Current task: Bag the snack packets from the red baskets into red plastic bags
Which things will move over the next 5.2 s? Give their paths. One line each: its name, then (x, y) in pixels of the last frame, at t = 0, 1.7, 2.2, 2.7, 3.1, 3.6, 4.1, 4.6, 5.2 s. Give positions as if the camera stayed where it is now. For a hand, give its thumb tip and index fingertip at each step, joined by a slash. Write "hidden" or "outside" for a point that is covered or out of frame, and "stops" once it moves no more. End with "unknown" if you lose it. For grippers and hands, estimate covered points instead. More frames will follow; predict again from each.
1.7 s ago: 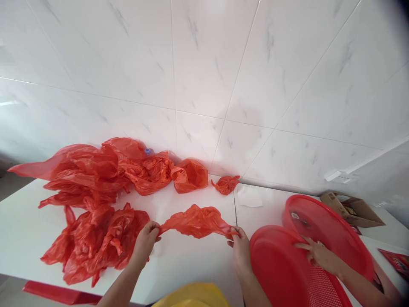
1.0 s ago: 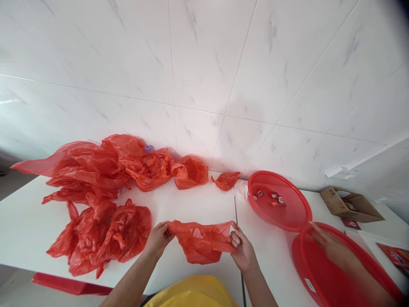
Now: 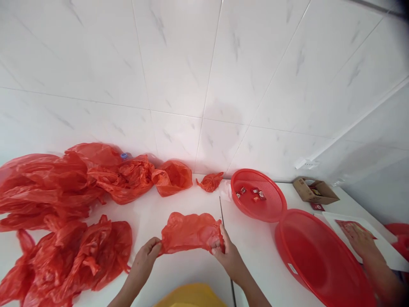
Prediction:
red plastic bag: (191, 233) hidden hidden hidden (169, 229) (165, 232) (167, 233) (168, 233) (160, 238)
round red plastic basket: (258, 195) (246, 231) (245, 254) stops
small red snack packets: (258, 195) (258, 195) (247, 228) (249, 246) (221, 243) (185, 229) (173, 232) (171, 234) (158, 239)
small red snack packets: (241, 193) (241, 193) (241, 193) (241, 193) (241, 193) (241, 193) (218, 239) (222, 240) hidden
right hand: (215, 250)/(221, 224) (226, 267)/(221, 262) (240, 241)/(239, 224) (245, 242)/(244, 246) (214, 246)/(211, 235) (185, 224)/(183, 215) (218, 239)/(221, 220) (218, 242)/(218, 241) (183, 227)/(183, 213)

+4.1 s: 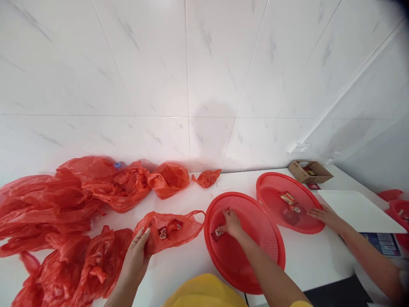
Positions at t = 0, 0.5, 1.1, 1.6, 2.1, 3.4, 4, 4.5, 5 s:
red plastic bag: (167, 231) (168, 232) (161, 237) (162, 235) (161, 244) (180, 259) (181, 254) (182, 252) (181, 255)
small red snack packets: (169, 229) (168, 230) (159, 235) (155, 236) (148, 249) hidden hidden hidden hidden
left hand: (153, 230)/(151, 224) (152, 231)/(150, 226) (143, 234)/(144, 229) (137, 231)/(139, 229) (131, 240)/(131, 233) (167, 238)/(168, 245) (170, 238)/(169, 245) (173, 245)/(170, 250) (172, 247)/(166, 252)
right hand: (220, 230)/(222, 212) (220, 233)/(220, 233) (182, 224)/(181, 211) (186, 216)/(188, 220) (187, 209)/(190, 210) (186, 227)/(176, 246) (185, 237)/(180, 233) (187, 236)/(183, 230) (180, 243)/(176, 242)

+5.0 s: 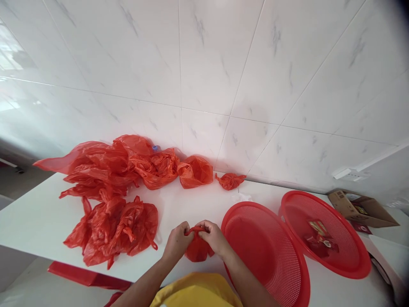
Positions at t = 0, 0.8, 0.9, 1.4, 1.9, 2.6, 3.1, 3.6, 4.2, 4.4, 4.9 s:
red plastic bag: (199, 245) (201, 247) (201, 247) (191, 237) (182, 243) (187, 256) (120, 207) (125, 210) (130, 207) stops
red plastic bag: (196, 171) (196, 171) (196, 171) (196, 171) (196, 171) (196, 171) (196, 171) (196, 171) (196, 171) (198, 170) (192, 198)
left hand: (191, 234)/(186, 236) (194, 238)/(190, 242) (192, 238)/(188, 242) (167, 254)/(166, 253) (188, 266)/(194, 226) (185, 248)/(186, 247) (108, 223)/(114, 212) (120, 235)/(116, 225) (191, 178)/(189, 161) (192, 181)/(194, 171) (176, 216)/(180, 213)
right hand: (200, 233)/(196, 230) (201, 232)/(200, 232) (205, 226)/(203, 228) (223, 217)/(220, 220) (193, 257)/(193, 228) (192, 242)/(189, 243) (198, 236)/(197, 224) (202, 245)/(198, 232) (200, 251)/(196, 244) (202, 253)/(198, 245) (197, 214)/(191, 210)

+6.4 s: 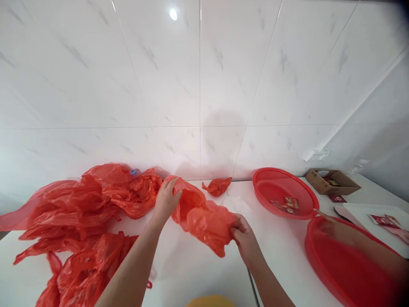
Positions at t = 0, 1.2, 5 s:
round red plastic basket: (285, 194) (285, 194) (252, 210)
red plastic bag: (183, 200) (183, 189) (183, 189)
red plastic bag: (211, 225) (204, 240) hidden
left hand: (179, 190)/(177, 178) (196, 235)/(194, 239) unknown
right hand: (231, 230)/(229, 220) (245, 227)/(238, 225) (245, 241)/(238, 233)

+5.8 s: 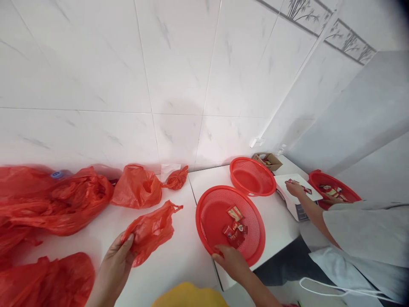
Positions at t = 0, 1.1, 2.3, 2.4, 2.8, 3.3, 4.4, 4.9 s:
red plastic bag: (151, 231) (154, 236) (157, 237) (159, 237) (158, 237) (158, 237) (156, 238) (154, 240)
red snack packets: (233, 235) (226, 225) (152, 239) (155, 238) (156, 238) (152, 240) hidden hidden
orange snack packets: (235, 214) (235, 214) (235, 214) (233, 214) (227, 213) (220, 212) (152, 241) (151, 241)
small red and white candy packets: hidden (220, 244) (220, 244) (220, 244) (220, 244) (220, 244) hidden (195, 217)
left hand: (136, 234)/(137, 232) (133, 253)/(130, 261) (139, 246)/(138, 247) (142, 247)/(141, 247) (142, 248)/(141, 249) (139, 250)/(139, 250) (141, 253)/(141, 243) (137, 257)/(136, 244)
right hand: (217, 252)/(214, 250) (226, 230)/(227, 226) (202, 212)/(201, 209) unknown

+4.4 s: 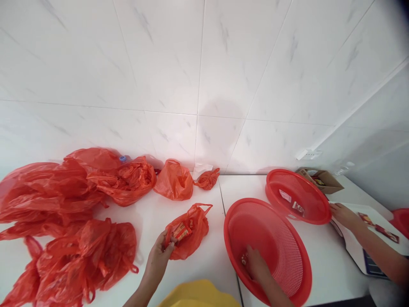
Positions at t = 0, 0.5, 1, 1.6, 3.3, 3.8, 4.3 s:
red plastic bag: (187, 232) (185, 233) (183, 234) (182, 224) (189, 242) (196, 236) (190, 251)
small red and white candy packets: hidden (228, 225) (175, 240) hidden hidden hidden hidden
left hand: (175, 241)/(174, 232) (171, 244)/(170, 231) (170, 245)/(169, 233) (162, 226)/(158, 215) (182, 255)/(187, 241) (193, 247)/(197, 246) (181, 246)/(188, 243)

